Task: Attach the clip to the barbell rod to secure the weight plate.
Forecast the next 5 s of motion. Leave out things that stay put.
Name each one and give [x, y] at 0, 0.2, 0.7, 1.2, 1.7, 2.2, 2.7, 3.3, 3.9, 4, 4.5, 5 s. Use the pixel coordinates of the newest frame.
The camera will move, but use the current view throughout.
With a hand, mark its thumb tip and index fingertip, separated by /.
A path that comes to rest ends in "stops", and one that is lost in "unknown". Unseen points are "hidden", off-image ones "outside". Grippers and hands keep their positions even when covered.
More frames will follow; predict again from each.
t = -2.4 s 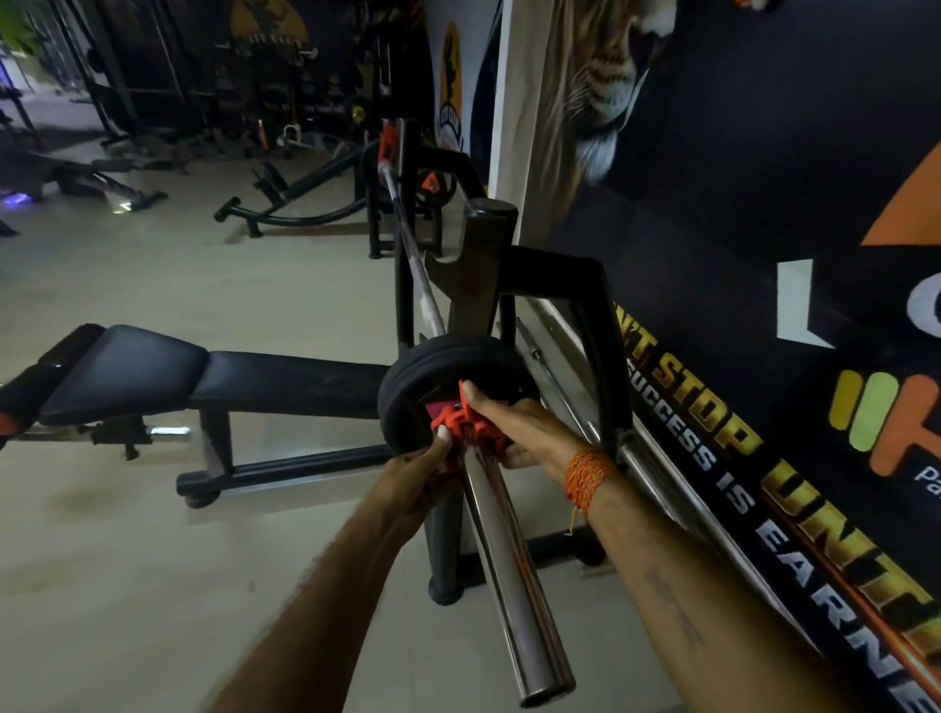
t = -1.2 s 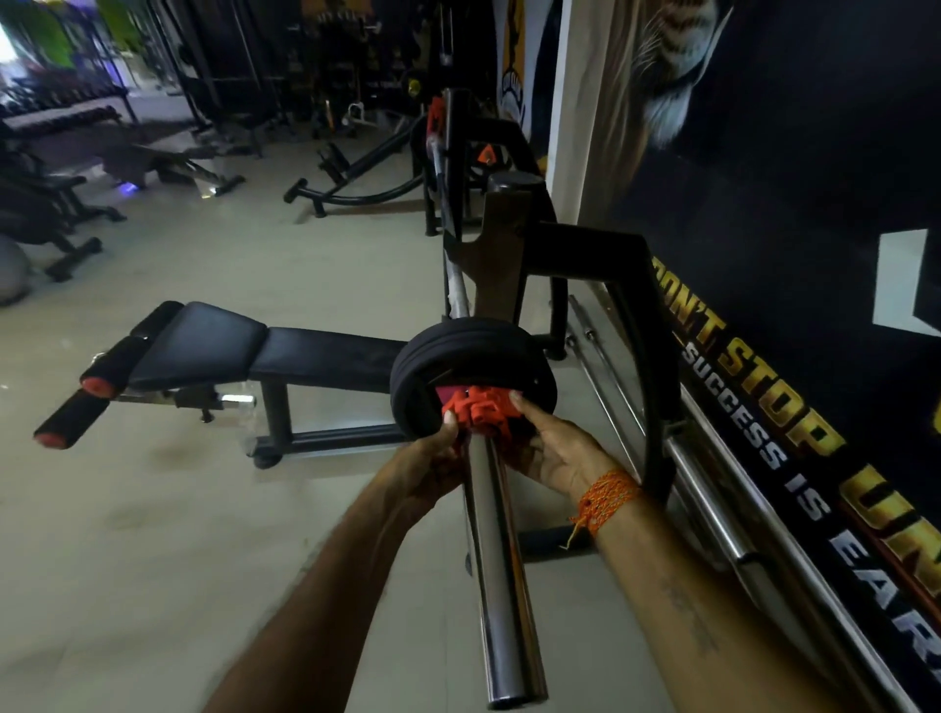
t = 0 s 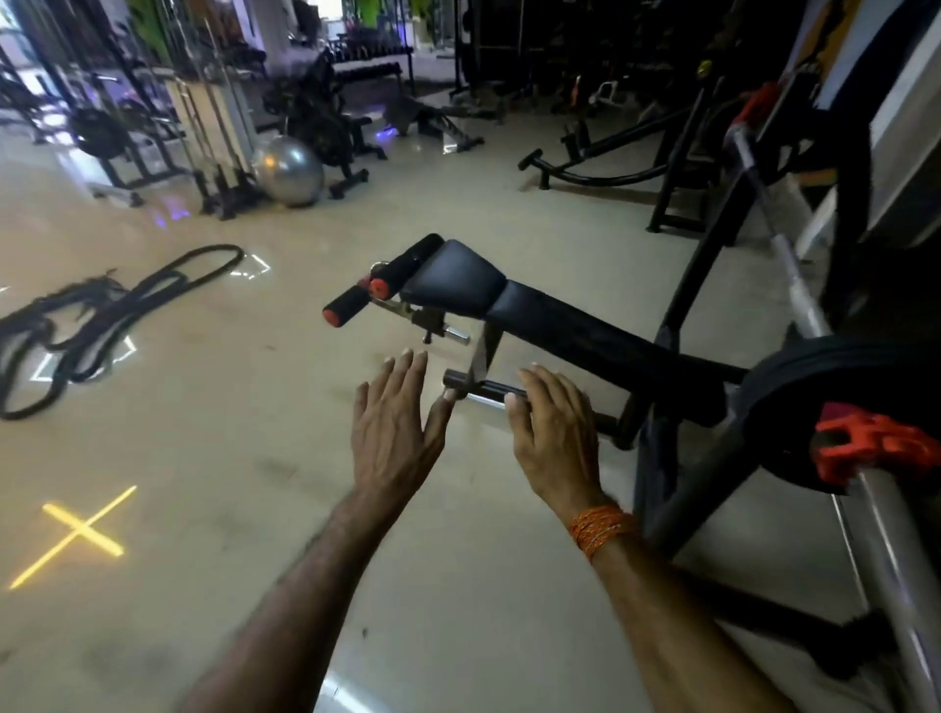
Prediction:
left hand: [449, 389]/[418, 353] [377, 384]/[355, 354] [299, 306]/[282, 293] [246, 247]/[233, 243] [239, 186]/[233, 185] [274, 149]/[273, 147] [341, 130]/[346, 130] [429, 123]/[436, 124] [525, 112]/[534, 115] [541, 109]/[550, 111] [624, 104]/[635, 106] [698, 97]/[714, 95]
right hand: [514, 395]/[518, 374] [444, 384]/[452, 363] [356, 307]/[363, 299] [290, 244]/[298, 243] [277, 195]/[283, 195] [306, 158]/[313, 160] [359, 142]/[369, 147] [440, 129]/[450, 136] [528, 122]/[537, 129] [545, 120]/[554, 126] [626, 110]/[637, 116] [691, 104]/[701, 108]

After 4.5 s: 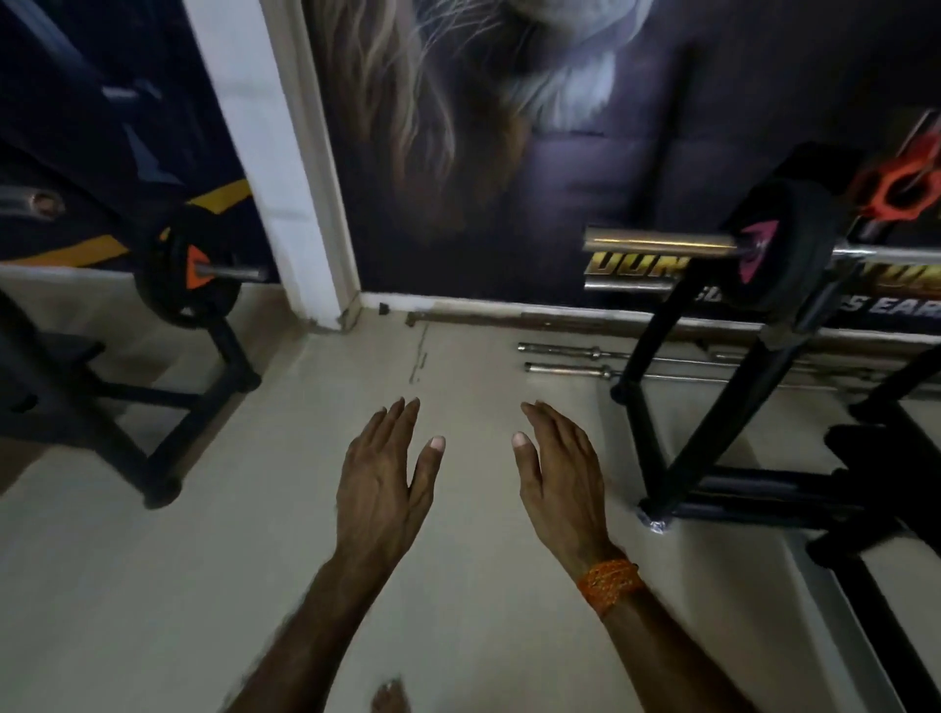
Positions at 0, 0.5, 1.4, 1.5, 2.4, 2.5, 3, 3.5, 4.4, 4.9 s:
red barbell collar clip: [904, 185] [904, 185] [904, 185] [904, 185] [920, 182] [925, 168] [724, 136] [612, 177] [581, 236] [664, 237]
left hand: [434, 439]/[412, 402] [506, 237]/[504, 213] [758, 155]/[785, 141] [782, 151]/[808, 142] [788, 159]/[812, 177] [790, 160]/[811, 176] [708, 108]/[726, 120] [604, 139]/[614, 156] [567, 218]/[591, 212] [636, 219]/[656, 223]
right hand: [522, 435]/[524, 407] [542, 261]/[560, 253] [761, 174]/[804, 179] [798, 160]/[849, 166] [900, 156]/outside [901, 143]/outside [694, 113]/[744, 119] [600, 163]/[616, 160] [562, 216]/[595, 226] [646, 235]/[659, 238]

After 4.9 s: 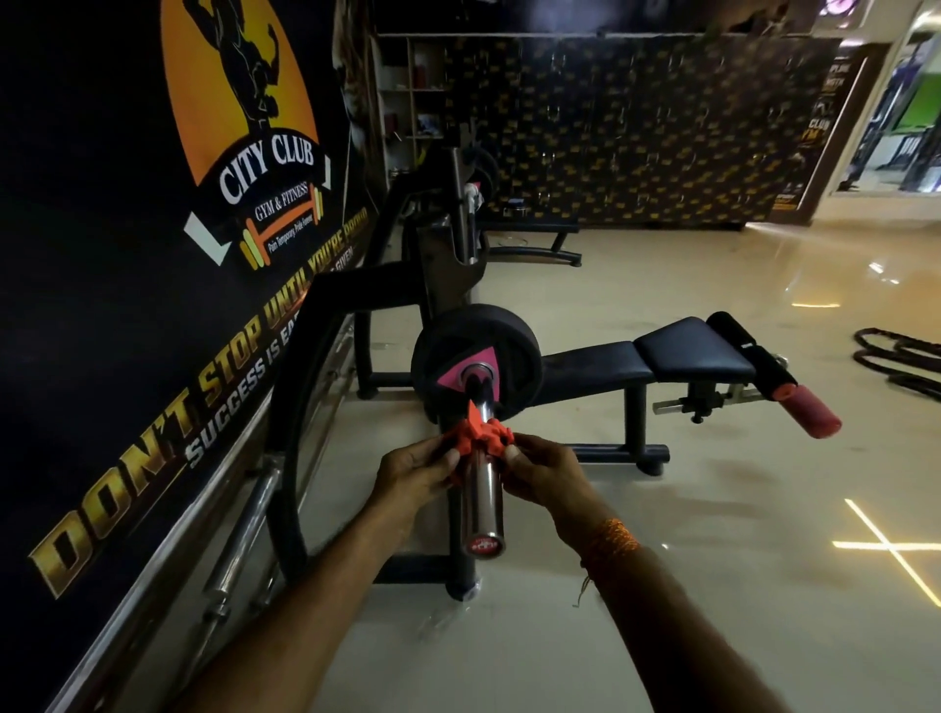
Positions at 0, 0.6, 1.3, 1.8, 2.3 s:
red barbell collar clip: [481, 437] [477, 369] [477, 369] [484, 373] [484, 374]
left hand: [458, 456]/[459, 437] [463, 378]/[467, 392] [465, 380]/[468, 392] [466, 381]/[472, 394] [470, 371]/[467, 387]
right hand: [508, 454]/[499, 442] [496, 375]/[495, 378] [478, 338]/[482, 362] [506, 363]/[495, 383] [506, 370]/[506, 383]

